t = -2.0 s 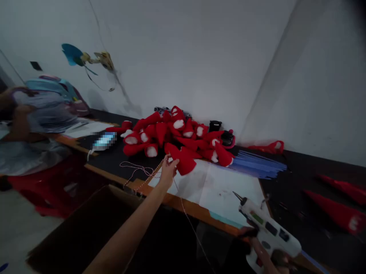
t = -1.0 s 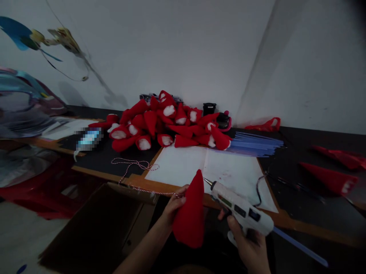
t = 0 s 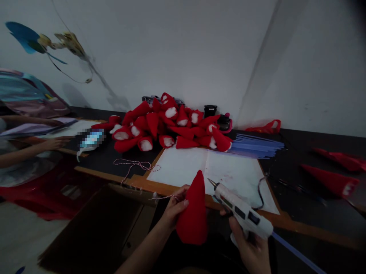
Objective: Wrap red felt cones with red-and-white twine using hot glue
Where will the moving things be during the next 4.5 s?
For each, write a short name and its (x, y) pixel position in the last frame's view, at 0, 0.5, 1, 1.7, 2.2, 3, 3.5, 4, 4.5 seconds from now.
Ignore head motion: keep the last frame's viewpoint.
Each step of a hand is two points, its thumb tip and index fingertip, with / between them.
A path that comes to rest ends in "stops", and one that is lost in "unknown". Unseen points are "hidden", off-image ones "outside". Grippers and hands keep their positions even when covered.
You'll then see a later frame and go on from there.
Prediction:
red felt cone: (194, 212) (197, 198) (194, 194) (206, 197) (231, 206) (222, 227) (219, 223) (215, 216) (217, 218)
white hot glue gun: (241, 212) (242, 212) (243, 199) (245, 186) stops
length of red-and-white twine: (163, 198) (172, 213) (170, 210) (180, 188) (182, 188) (171, 174) (183, 168) (204, 186) (213, 185)
small thread snips: hidden hidden hidden hidden hidden (239, 215) (237, 211) (232, 210) (235, 214)
left hand: (188, 202)/(195, 193) (198, 202)/(194, 188) (194, 197)/(190, 185) (200, 184)/(201, 180) (195, 171)/(189, 177) (183, 151)/(180, 147) (190, 159)/(190, 161) (213, 187)/(214, 186) (217, 186)/(217, 183)

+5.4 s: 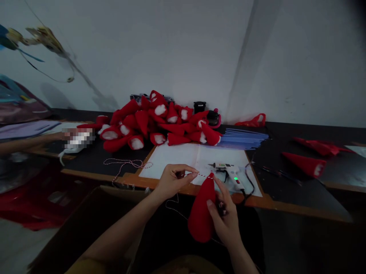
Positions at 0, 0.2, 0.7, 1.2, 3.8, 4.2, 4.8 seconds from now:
red felt cone: (202, 212) (202, 213) (222, 227) (233, 224) (183, 194) (184, 191) (199, 175)
length of red-and-white twine: (200, 175) (200, 174) (209, 180) (218, 187) (210, 187) (210, 188) (204, 199)
small thread snips: (221, 208) (223, 209) hidden hidden hidden hidden (232, 188)
left hand: (198, 174)/(198, 174) (197, 174)/(198, 174) (206, 181)/(208, 183) (217, 188)/(217, 194) unknown
right hand: (210, 200)/(215, 179) (210, 201)/(215, 178) (231, 200)/(217, 190) (239, 201)/(219, 215) (216, 191)/(221, 177) (217, 194)/(226, 172) (214, 182)/(218, 177)

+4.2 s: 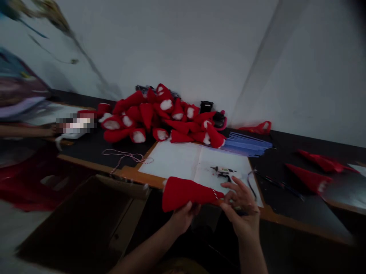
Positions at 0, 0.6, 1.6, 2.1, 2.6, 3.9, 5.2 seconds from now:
red felt cone: (186, 193) (203, 178) (197, 183) (200, 195) (221, 198) (300, 262) outside
length of red-and-white twine: (214, 194) (206, 204) (211, 208) (209, 191) (251, 201) (302, 238) outside
small thread snips: hidden (237, 197) (225, 200) (230, 208) (276, 221) outside outside
left hand: (192, 200)/(194, 199) (205, 209)/(211, 209) (205, 220)/(209, 217) (203, 182)/(204, 182) unknown
right hand: (223, 202)/(233, 179) (219, 188)/(222, 183) (210, 192)/(210, 184) (215, 204)/(213, 193) (259, 209)/(253, 197) outside outside

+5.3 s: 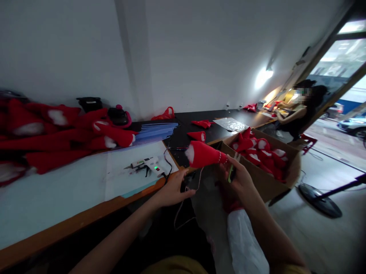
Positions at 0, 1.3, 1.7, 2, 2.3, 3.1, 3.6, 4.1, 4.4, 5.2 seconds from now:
red felt cone: (204, 155) (203, 174) (215, 177) (225, 138) (232, 139) (213, 178) (219, 154) (214, 146) (201, 155) (183, 165)
length of red-and-white twine: (200, 180) (198, 163) (229, 168) (204, 169) (208, 181) (193, 150) (227, 154) (194, 174) (198, 156) (180, 167)
small thread snips: (232, 170) (241, 174) (251, 170) (243, 166) (247, 164) (251, 175) (243, 168) (234, 164) (231, 164) (215, 162)
left hand: (196, 191)/(195, 175) (190, 150)/(188, 154) (197, 170)/(197, 178) (192, 194)/(198, 199) (182, 222)/(189, 224) (173, 120)/(174, 125) (193, 175)/(198, 177) (175, 205)/(182, 204) (177, 161)/(184, 164) (164, 171)/(172, 161)
right hand: (226, 156)/(225, 158) (228, 175)/(227, 168) (241, 169)/(238, 163) (242, 153)/(242, 152) (248, 150)/(250, 151) (235, 176)/(235, 170) (241, 159)/(241, 157) (229, 154)/(232, 153) (219, 163)/(222, 159) (206, 155)/(204, 153)

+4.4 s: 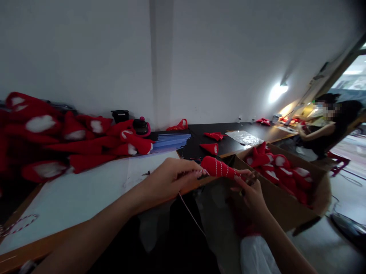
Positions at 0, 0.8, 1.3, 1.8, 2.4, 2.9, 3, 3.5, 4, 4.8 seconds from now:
red felt cone: (217, 167) (200, 176) (177, 176) (174, 178) (172, 178) (167, 176) (167, 177) (157, 190) (149, 199) (149, 201)
length of red-and-white twine: (216, 168) (198, 178) (176, 178) (173, 179) (171, 179) (167, 178) (167, 178) (157, 191) (149, 200) (149, 201)
small thread snips: (249, 180) (233, 176) (197, 170) (194, 167) (192, 170) (183, 196) (182, 196) hidden hidden hidden
left hand: (200, 173)/(204, 176) (182, 180)/(190, 171) (167, 182)/(166, 176) (165, 186)/(163, 180) (162, 187)/(160, 183) (159, 189)/(157, 185) (158, 189)/(155, 186) (148, 205)/(147, 203) (139, 215)/(138, 216) (138, 217)/(139, 219)
right hand: (236, 178)/(239, 174) (223, 168)/(221, 166) (185, 169)/(185, 164) (181, 164)/(182, 165) (185, 164)/(182, 163) (170, 194)/(176, 177) (171, 193)/(174, 178) (174, 203)/(166, 194) (162, 209)/(158, 197) (164, 211)/(155, 197)

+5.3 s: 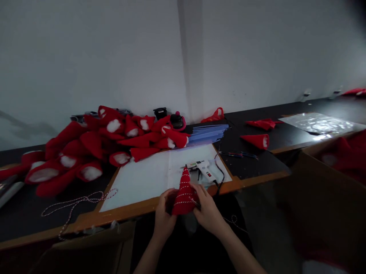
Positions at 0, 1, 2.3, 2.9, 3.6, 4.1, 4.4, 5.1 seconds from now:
red felt cone: (184, 194) (177, 198) (184, 197) (191, 196) (189, 195) (185, 193) (186, 195) (187, 195)
white hot glue gun: (204, 168) (204, 168) (204, 168) (204, 168) (204, 168) (204, 168) (204, 168) (238, 184)
length of red-and-white twine: (184, 196) (177, 201) (185, 200) (192, 198) (189, 197) stops
left hand: (180, 204)/(176, 192) (178, 210)/(169, 196) (183, 211)/(180, 196) (190, 215)/(188, 202) (187, 213)/(184, 204) (184, 211)/(187, 205) (183, 213)/(186, 207) (187, 210)/(188, 205)
right hand: (198, 209)/(188, 186) (182, 213)/(180, 188) (200, 207)/(192, 194) (204, 206)/(198, 194) (202, 206)/(196, 195) (200, 208)/(193, 202) (204, 177)/(207, 173) (227, 200)/(228, 195)

